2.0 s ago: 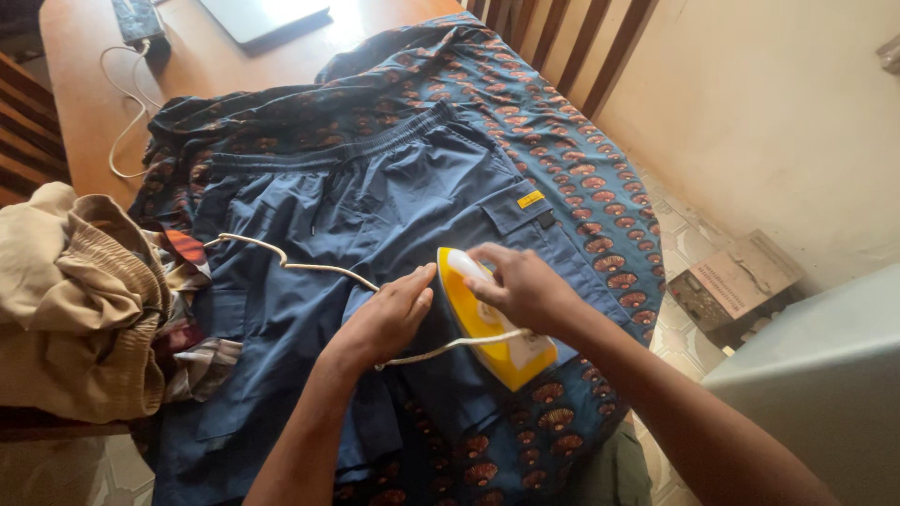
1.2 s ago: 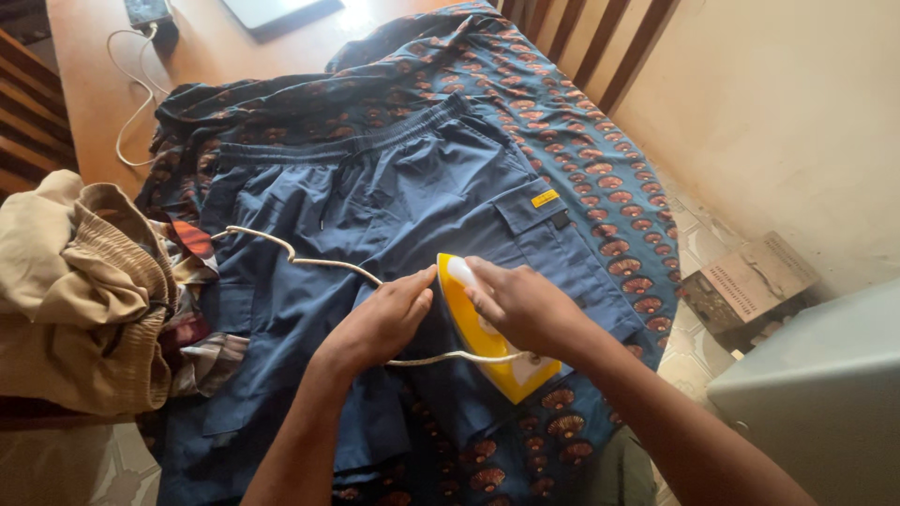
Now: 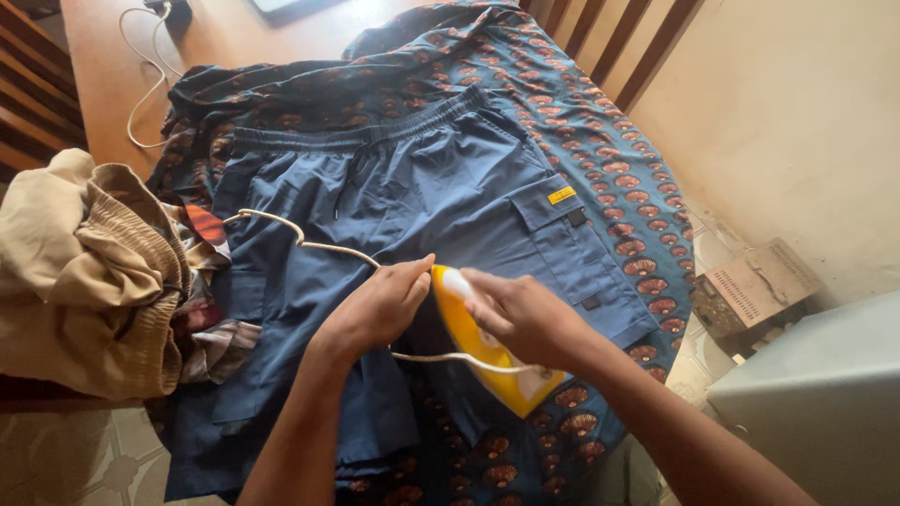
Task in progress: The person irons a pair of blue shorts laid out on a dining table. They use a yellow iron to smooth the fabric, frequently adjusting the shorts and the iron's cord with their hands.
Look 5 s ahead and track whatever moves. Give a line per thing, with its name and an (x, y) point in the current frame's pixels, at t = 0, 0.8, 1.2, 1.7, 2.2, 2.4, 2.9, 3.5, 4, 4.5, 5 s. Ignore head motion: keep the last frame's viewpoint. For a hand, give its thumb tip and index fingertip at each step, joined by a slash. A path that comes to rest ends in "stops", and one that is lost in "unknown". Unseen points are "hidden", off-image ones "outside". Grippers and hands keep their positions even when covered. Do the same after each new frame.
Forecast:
yellow and white iron: (496, 339) (498, 346) (496, 348) (491, 342) (487, 347) (485, 343) (479, 353) (474, 367) (494, 339) (512, 334) (516, 336)
left hand: (425, 276)/(429, 255) (428, 278)/(432, 257) (425, 277)/(429, 255) (424, 278)/(432, 256) (421, 280)/(429, 259) (419, 280)/(424, 258) (401, 281)/(406, 252) (398, 273)/(409, 239) (425, 275)/(435, 240) (432, 282)/(441, 246) (435, 283)/(443, 250)
right hand: (468, 302)/(458, 273) (472, 308)/(467, 273) (470, 310)/(468, 276) (458, 298)/(456, 263) (463, 309)/(461, 277) (465, 303)/(459, 274) (452, 317)/(445, 281) (449, 336)/(437, 300) (473, 303)/(474, 268) (492, 297)/(488, 263) (496, 296)/(489, 264)

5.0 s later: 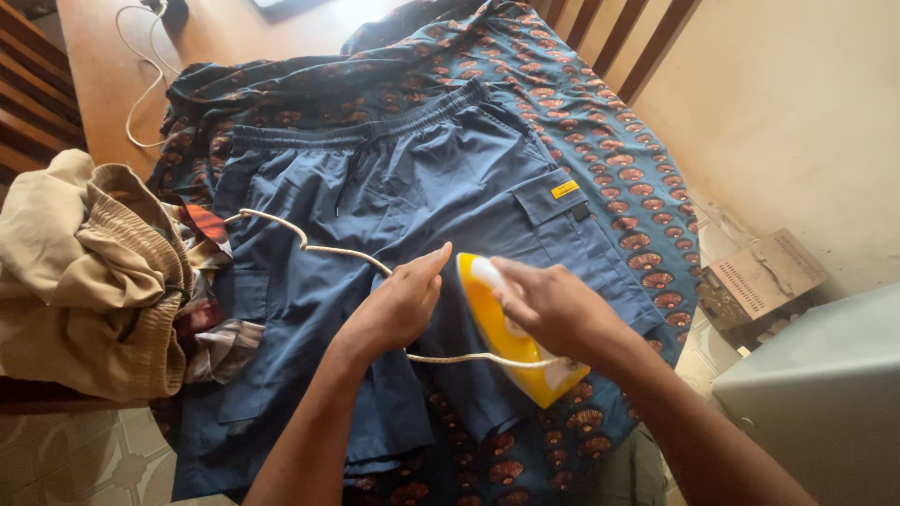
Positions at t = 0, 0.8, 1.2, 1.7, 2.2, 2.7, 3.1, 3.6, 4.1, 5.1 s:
yellow and white iron: (519, 329) (535, 300) (541, 304) (545, 303) (565, 306) (573, 313) (564, 317) (535, 325) (513, 359) (552, 298)
left hand: (438, 277)/(445, 244) (460, 295)/(469, 261) (462, 299)/(470, 264) (465, 303)/(473, 267) (476, 318)/(474, 262) (483, 321)/(476, 251) (473, 335)/(471, 250) (446, 348)/(453, 262) (424, 303)/(434, 269) (475, 311)/(469, 269)
right hand: (499, 289)/(492, 258) (519, 259)/(516, 227) (524, 261)/(521, 232) (525, 260)/(519, 233) (541, 262)/(546, 225) (557, 271)/(552, 243) (548, 278)/(537, 241) (515, 284)/(511, 254) (487, 318)/(483, 284) (533, 257)/(532, 227)

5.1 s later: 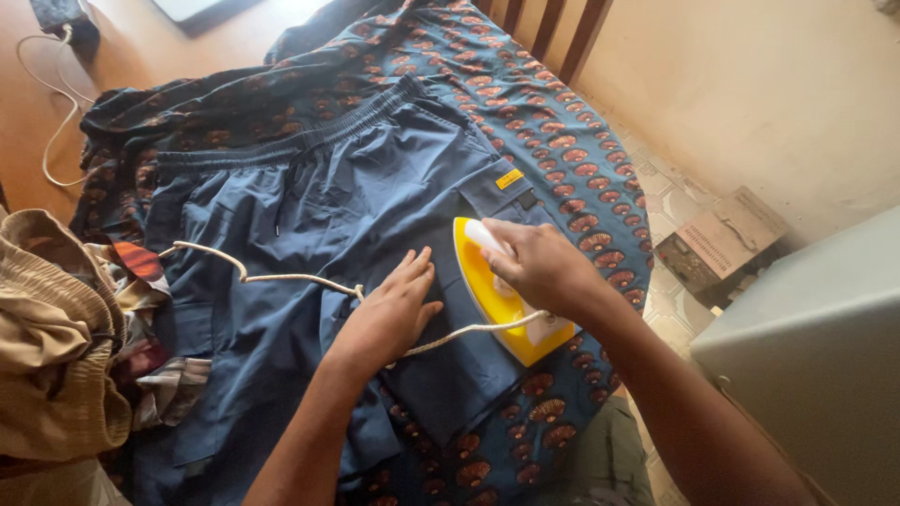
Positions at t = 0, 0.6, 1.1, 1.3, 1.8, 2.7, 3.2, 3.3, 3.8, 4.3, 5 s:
yellow and white iron: (510, 290) (515, 303) (514, 290) (512, 293) (517, 295) (523, 301) (546, 286) (547, 281) (545, 280) (547, 270) (539, 258)
left hand: (438, 309)/(429, 268) (452, 313)/(444, 267) (453, 309)/(445, 263) (453, 308)/(444, 264) (453, 309)/(446, 264) (451, 310)/(445, 265) (467, 283)/(456, 242) stops
right hand: (486, 250)/(484, 219) (492, 267)/(490, 236) (490, 255)/(494, 225) (489, 258)/(492, 228) (492, 260)/(493, 228) (500, 273)/(494, 237) (525, 255)/(521, 222) (525, 248)/(520, 220) (527, 252)/(518, 218) (526, 241)/(523, 210) (520, 227)/(514, 200)

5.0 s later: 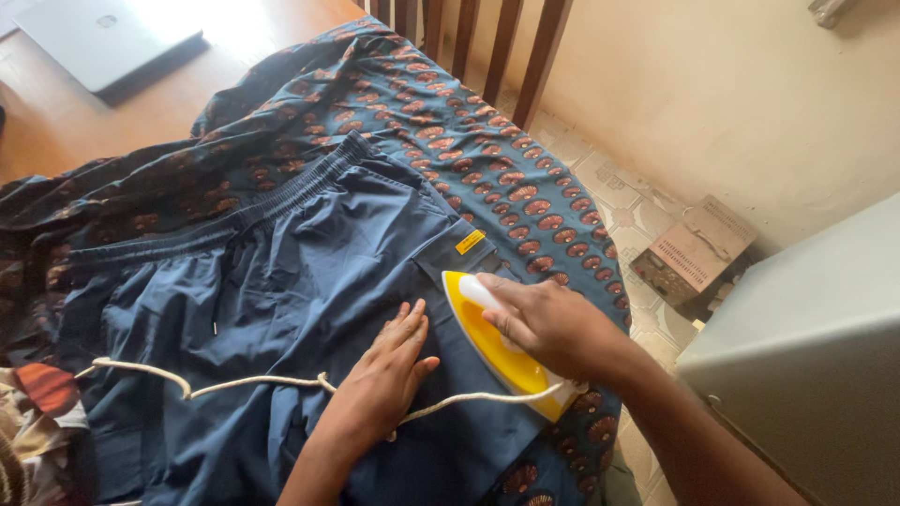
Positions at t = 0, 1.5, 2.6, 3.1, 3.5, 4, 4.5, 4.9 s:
yellow and white iron: (510, 342) (480, 374) (499, 332) (494, 321) (498, 317) (509, 305) (537, 345) (539, 353)
left hand: (433, 362)/(422, 317) (409, 399)/(401, 351) (440, 350)/(416, 293) (444, 363)/(421, 296) (445, 363)/(421, 296) (446, 361)/(421, 295) (447, 368)/(421, 297) (447, 369)/(421, 298)
right hand: (487, 311)/(478, 276) (445, 342)/(434, 305) (470, 296)/(464, 265) (466, 285)/(461, 254) (474, 282)/(467, 254) (491, 269)/(482, 240) (523, 308)/(522, 271) (524, 314)/(524, 278)

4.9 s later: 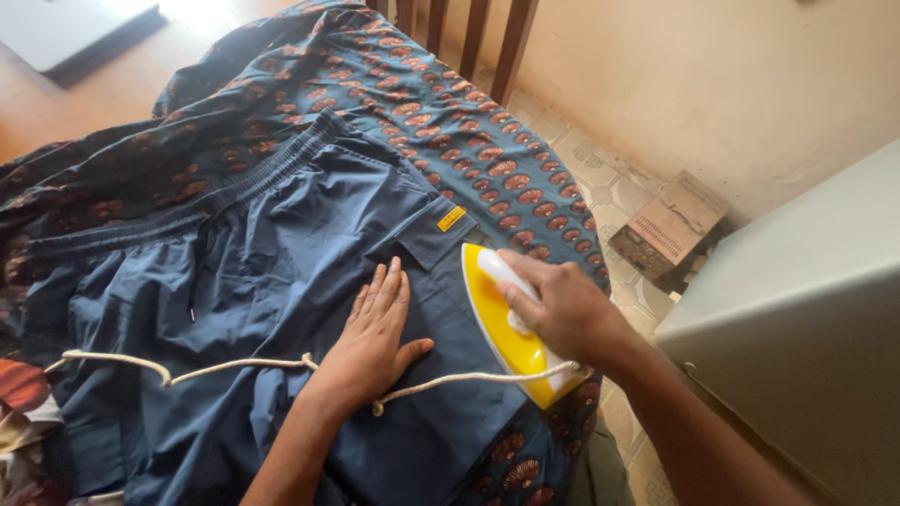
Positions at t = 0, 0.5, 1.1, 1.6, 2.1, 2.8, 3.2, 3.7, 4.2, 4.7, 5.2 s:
yellow and white iron: (519, 325) (492, 344) (465, 360) (443, 382) (416, 388) (378, 427) (363, 439) (382, 431) (376, 347) (411, 256) (463, 230)
left hand: (428, 345)/(401, 276) (409, 380)/(386, 295) (382, 434)/(366, 326) (367, 442)/(343, 332) (335, 441)/(297, 338) (300, 414)/(256, 333) (293, 386)/(261, 323) (278, 352)/(283, 303) (330, 346)/(280, 278) (406, 362)/(327, 283) (471, 334)/(404, 242)
right hand: (503, 287)/(503, 252) (466, 311)/(451, 278) (436, 325)/(424, 287) (410, 345)/(399, 307) (376, 346)/(371, 307) (341, 385)/(336, 347) (322, 400)/(320, 353) (359, 418)/(361, 355) (383, 338)/(405, 305) (433, 280)/(455, 243) (480, 260)/(501, 228)

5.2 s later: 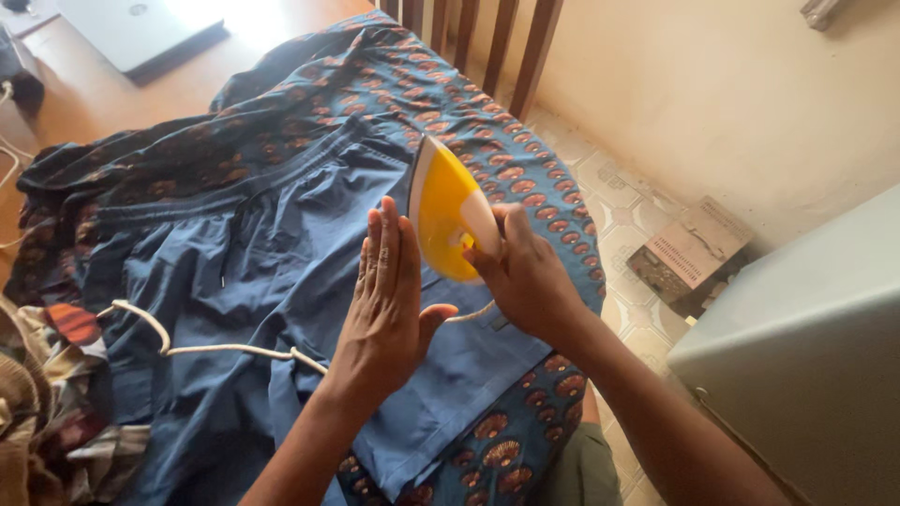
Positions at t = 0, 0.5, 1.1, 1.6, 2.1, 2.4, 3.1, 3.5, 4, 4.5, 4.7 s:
yellow and white iron: (454, 215) (498, 178) (529, 159) (530, 158) (524, 175) stops
left hand: (457, 308)/(399, 220) (492, 264)/(443, 179) (517, 233)/(478, 150) (517, 226)/(481, 149) (494, 238)/(460, 165) (488, 246)/(450, 171) (464, 307)/(416, 228) (435, 384)/(390, 307) (398, 473)/(404, 403) (365, 461)/(392, 433) (365, 454)/(388, 436)
right hand: (471, 245)/(492, 218) (513, 207)/(537, 185) (541, 187)/(563, 171) (540, 186)/(563, 163) (531, 207)/(560, 185) (536, 200)/(572, 171) (466, 291)/(481, 217) (469, 337)/(479, 256) (503, 333)/(497, 278) (507, 316)/(499, 275) (509, 310)/(499, 273)

